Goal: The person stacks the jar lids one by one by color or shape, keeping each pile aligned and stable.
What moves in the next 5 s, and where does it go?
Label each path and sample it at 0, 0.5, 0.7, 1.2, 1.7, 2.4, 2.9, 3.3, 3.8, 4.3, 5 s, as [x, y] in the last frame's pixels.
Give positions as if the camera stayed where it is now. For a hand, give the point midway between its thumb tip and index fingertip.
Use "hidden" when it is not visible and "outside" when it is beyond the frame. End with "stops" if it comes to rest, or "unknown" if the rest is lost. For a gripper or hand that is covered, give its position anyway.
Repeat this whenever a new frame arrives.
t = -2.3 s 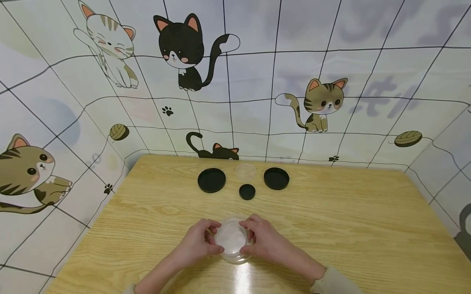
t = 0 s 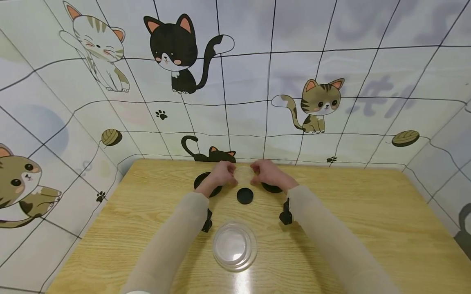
small clear lid: [244, 174] [244, 173] [245, 174] [245, 194] [234, 218] [229, 241] stops
left hand: [240, 176] [241, 174] [240, 175] [238, 195] [228, 219] [224, 242] [224, 246] [223, 242] [210, 208] [199, 188] [196, 182]
right hand: [253, 174] [253, 173] [254, 174] [255, 196] [246, 220] [240, 242] [239, 245] [237, 239] [233, 202] [228, 184] [224, 178]

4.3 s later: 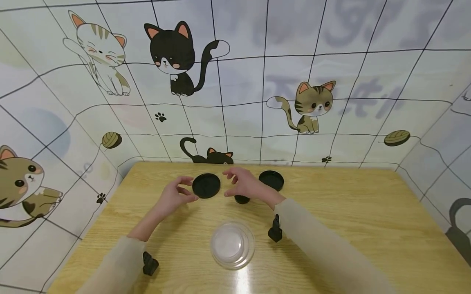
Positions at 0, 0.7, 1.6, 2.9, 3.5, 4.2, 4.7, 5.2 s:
large black lid: [206, 185] [206, 185] [207, 185] [232, 188] [263, 209] [291, 229] [296, 237] [300, 243]
left hand: [197, 188] [195, 182] [200, 186] [225, 190] [252, 210] [281, 231] [289, 240] [292, 247]
right hand: [226, 184] [222, 178] [219, 185] [246, 188] [278, 211] [307, 231] [313, 240] [315, 246]

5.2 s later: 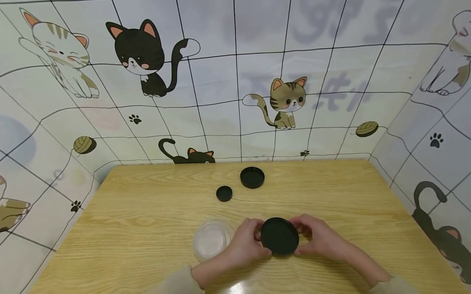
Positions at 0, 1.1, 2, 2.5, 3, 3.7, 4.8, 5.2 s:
medium black lid: [252, 177] [252, 177] [252, 177] [251, 178] [252, 179] [259, 176] [270, 215] [275, 227]
left hand: [271, 241] [266, 216] [247, 169] [243, 173] [246, 179] [253, 177] [263, 216] [268, 229]
right hand: [294, 238] [296, 224] [264, 174] [265, 178] [263, 180] [270, 178] [285, 216] [288, 227]

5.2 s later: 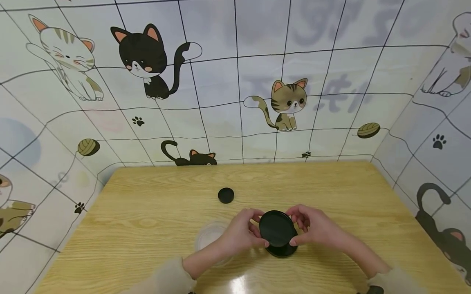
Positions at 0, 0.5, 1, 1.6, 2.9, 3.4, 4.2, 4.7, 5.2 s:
medium black lid: [277, 228] [280, 234] [279, 236] stops
small black lid: [226, 195] [226, 195] [226, 195] [226, 195] [226, 195] [226, 195] [226, 195] [226, 197] [240, 196]
left hand: [270, 230] [274, 236] [273, 239] [272, 239] [212, 181] [220, 191] [226, 197] [227, 198] [239, 197]
right hand: [290, 228] [293, 235] [291, 239] [290, 238] [241, 184] [235, 193] [234, 196] [235, 197] [249, 198]

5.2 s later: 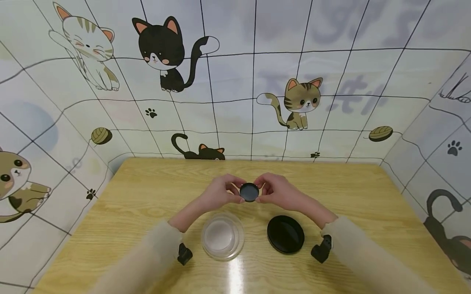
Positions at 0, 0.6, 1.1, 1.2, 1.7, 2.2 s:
small black lid: [249, 192] [277, 216] [284, 230] [284, 232] [282, 235] [281, 235]
left hand: [248, 193] [275, 216] [282, 232] [282, 234] [281, 237] [279, 237]
right hand: [258, 194] [287, 217] [292, 232] [292, 233] [289, 237] [288, 237]

